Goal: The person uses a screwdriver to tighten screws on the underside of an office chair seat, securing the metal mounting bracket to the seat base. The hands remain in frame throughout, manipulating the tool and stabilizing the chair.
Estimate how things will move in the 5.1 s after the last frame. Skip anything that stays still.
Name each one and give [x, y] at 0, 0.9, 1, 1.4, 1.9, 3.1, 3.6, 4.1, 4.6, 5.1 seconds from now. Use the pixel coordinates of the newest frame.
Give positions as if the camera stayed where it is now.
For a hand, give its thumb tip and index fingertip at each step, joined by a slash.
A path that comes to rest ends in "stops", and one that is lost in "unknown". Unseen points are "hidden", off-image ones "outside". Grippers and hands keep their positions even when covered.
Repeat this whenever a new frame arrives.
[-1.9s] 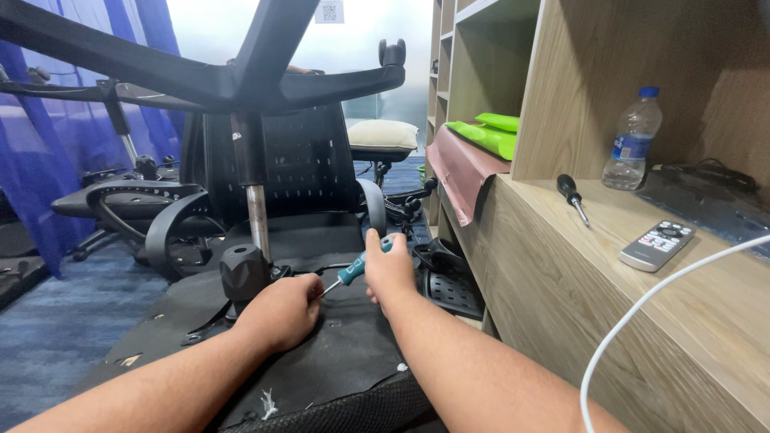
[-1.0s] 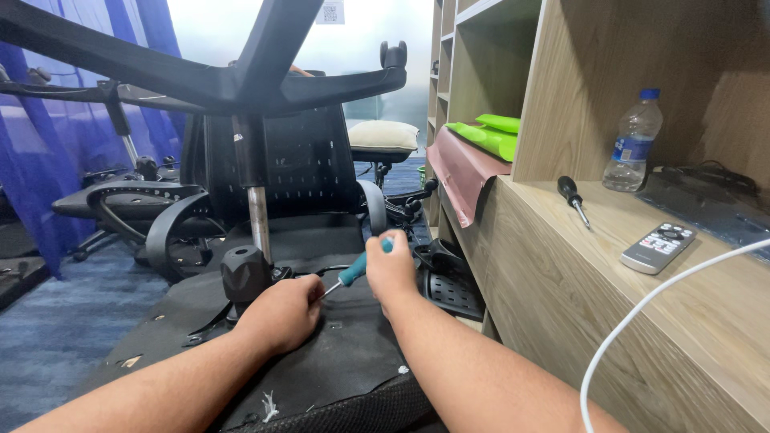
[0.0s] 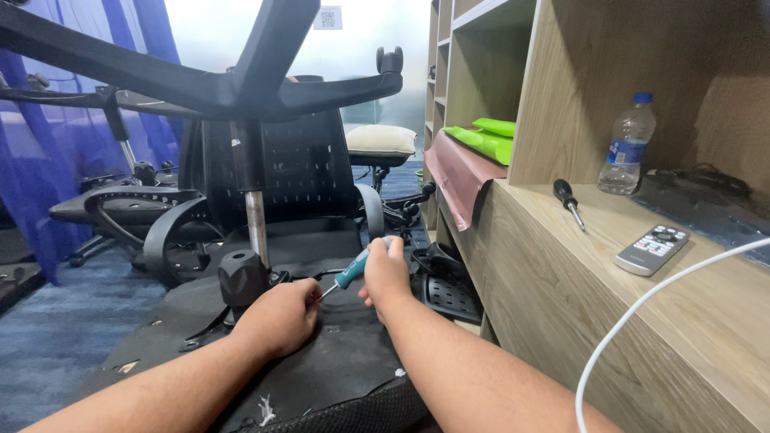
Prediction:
right hand: [378, 243]/[376, 245] [369, 240]/[373, 247] [376, 241]/[373, 238] [371, 243]/[371, 246] [371, 239]/[376, 243] [370, 235]/[378, 243] [362, 248]/[377, 236] [368, 242]/[374, 240] stops

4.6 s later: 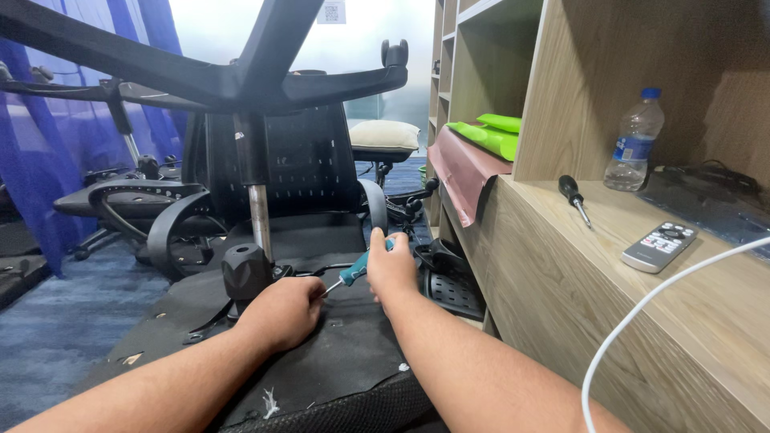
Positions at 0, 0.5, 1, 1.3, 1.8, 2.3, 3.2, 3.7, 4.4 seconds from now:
teal-handled screwdriver: [355, 271] [354, 270] [353, 264] [354, 266] [354, 267] [355, 272] [352, 262] [353, 236] [340, 245]
left hand: [319, 301]/[322, 297] [319, 301]/[320, 296] [317, 302]/[318, 297] [318, 303]/[319, 295] [319, 302]/[320, 294] [319, 303]/[320, 297] [322, 299]/[327, 277] [297, 248]/[291, 223] [208, 233]/[258, 251]
right hand: [374, 232]/[383, 238] [372, 232]/[383, 234] [373, 241]/[381, 232] [371, 236]/[378, 234] [377, 240]/[380, 239] [369, 236]/[386, 239] [365, 231]/[384, 224] [372, 216]/[392, 209] [347, 222]/[373, 200]

